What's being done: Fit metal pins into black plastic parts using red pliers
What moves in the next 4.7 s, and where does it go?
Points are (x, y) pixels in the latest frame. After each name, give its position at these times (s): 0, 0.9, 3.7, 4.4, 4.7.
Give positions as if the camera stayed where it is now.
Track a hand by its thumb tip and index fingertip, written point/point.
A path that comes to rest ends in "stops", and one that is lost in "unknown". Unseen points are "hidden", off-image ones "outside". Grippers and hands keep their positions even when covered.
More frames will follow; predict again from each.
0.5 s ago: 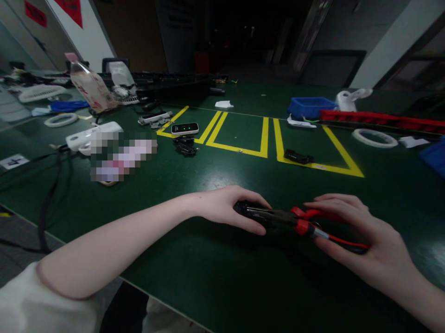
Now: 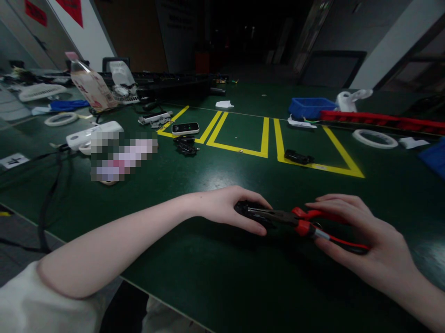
red-handled needle-nose pliers: (301, 221) (301, 221) hidden hidden (309, 200)
black plastic part: (252, 212) (252, 211) (253, 212) (242, 197) (242, 199)
left hand: (266, 236)/(275, 217) (265, 232)/(273, 214) (266, 230)/(273, 214) (249, 214)/(254, 192) (247, 220)/(256, 188)

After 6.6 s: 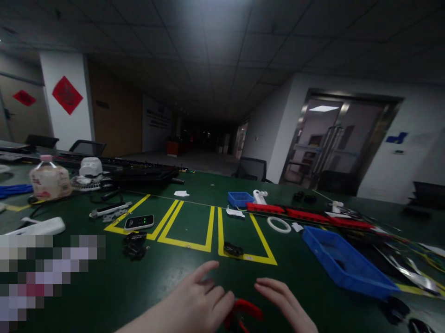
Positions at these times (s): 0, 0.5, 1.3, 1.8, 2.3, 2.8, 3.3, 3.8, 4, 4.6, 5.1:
red-handled needle-nose pliers: (235, 312) (223, 323) (211, 299) (208, 281) (206, 286) (205, 289) (206, 289) (206, 286) (207, 287) (206, 290) (210, 291)
black plastic part: hidden hidden (179, 302) (176, 292) (175, 298) (174, 300) (173, 299) (173, 297) stops
left hand: (227, 298)/(229, 300) (212, 306)/(220, 301) (174, 311)/(183, 298) (172, 301)/(182, 284) (176, 306)/(182, 288) (176, 302)/(181, 291) (174, 302)/(181, 290) (174, 302)/(182, 290) (173, 303)/(182, 289) (174, 308)/(172, 289) (176, 320)/(168, 288)

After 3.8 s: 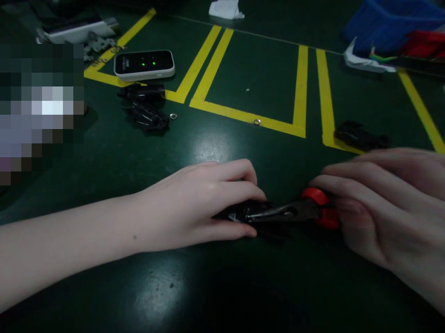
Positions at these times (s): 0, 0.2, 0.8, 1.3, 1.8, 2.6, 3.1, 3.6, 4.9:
red-handled needle-nose pliers: (318, 209) (321, 210) (317, 214) (330, 221) (325, 219) (321, 219) (321, 213) (315, 209) (313, 209)
black plastic part: (248, 216) (248, 217) (244, 212) (247, 212) (240, 219) (235, 220) (245, 213) (245, 223) (241, 209)
left hand: (254, 231)/(264, 207) (253, 231)/(265, 206) (250, 232)/(243, 204) (258, 253)/(235, 201) (260, 254)/(267, 186) (244, 244)/(273, 192) (237, 217)/(271, 196) (241, 227)/(272, 203) (250, 229)/(254, 201)
right hand: (333, 199)/(313, 186) (343, 200)/(320, 185) (334, 201)/(316, 191) (350, 216)/(326, 195) (341, 210)/(324, 196) (332, 213)/(317, 199) (336, 202)/(321, 195) (325, 196)/(314, 190) (325, 197)/(309, 189)

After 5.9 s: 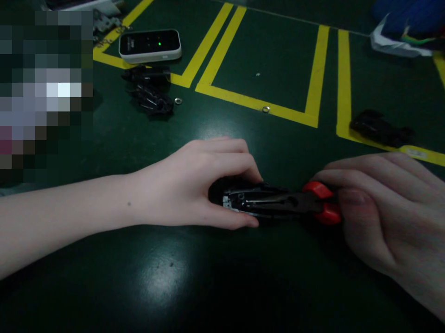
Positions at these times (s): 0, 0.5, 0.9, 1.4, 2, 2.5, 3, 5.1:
red-handled needle-nose pliers: (320, 203) (326, 205) (331, 207) (328, 208) (322, 209) (324, 210) (317, 209) hidden
black plastic part: (242, 198) (242, 201) (241, 203) (241, 204) (240, 205) (241, 207) (244, 204) (261, 210)
left hand: (256, 223)/(256, 193) (257, 222)/(251, 196) (254, 221)/(249, 196) (250, 220)/(244, 199) (249, 221)/(245, 200) (248, 224)/(245, 200) (248, 221)/(249, 195) (241, 226)/(246, 208)
right hand: (333, 189)/(314, 186) (345, 184)/(320, 185) (347, 191)/(321, 187) (341, 195)/(318, 189) (335, 195)/(313, 191) (339, 201)/(321, 188) (330, 194)/(314, 188) unknown

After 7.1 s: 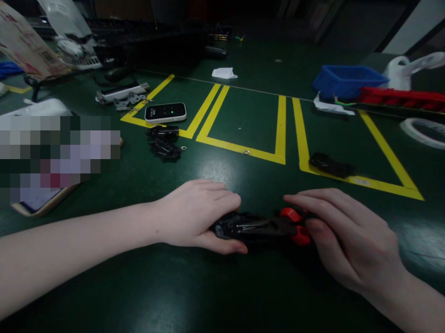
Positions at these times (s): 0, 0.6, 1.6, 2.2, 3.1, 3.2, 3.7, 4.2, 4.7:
red-handled needle-nose pliers: (293, 227) (290, 229) (292, 230) (293, 231) (286, 232) (285, 232) (286, 231) (288, 231) (291, 230)
black plastic part: (234, 227) (234, 231) (236, 231) (235, 235) stops
left hand: (249, 254)/(225, 219) (248, 255)/(224, 221) (248, 257)/(227, 221) (248, 261)/(229, 224) stops
right hand: (308, 217)/(288, 201) (303, 218)/(287, 209) (299, 217)/(286, 210) (303, 217)/(287, 212) (295, 217)/(282, 212) (295, 217)/(282, 212) (294, 218)/(282, 213) (294, 217)/(281, 212) (300, 218)/(286, 210)

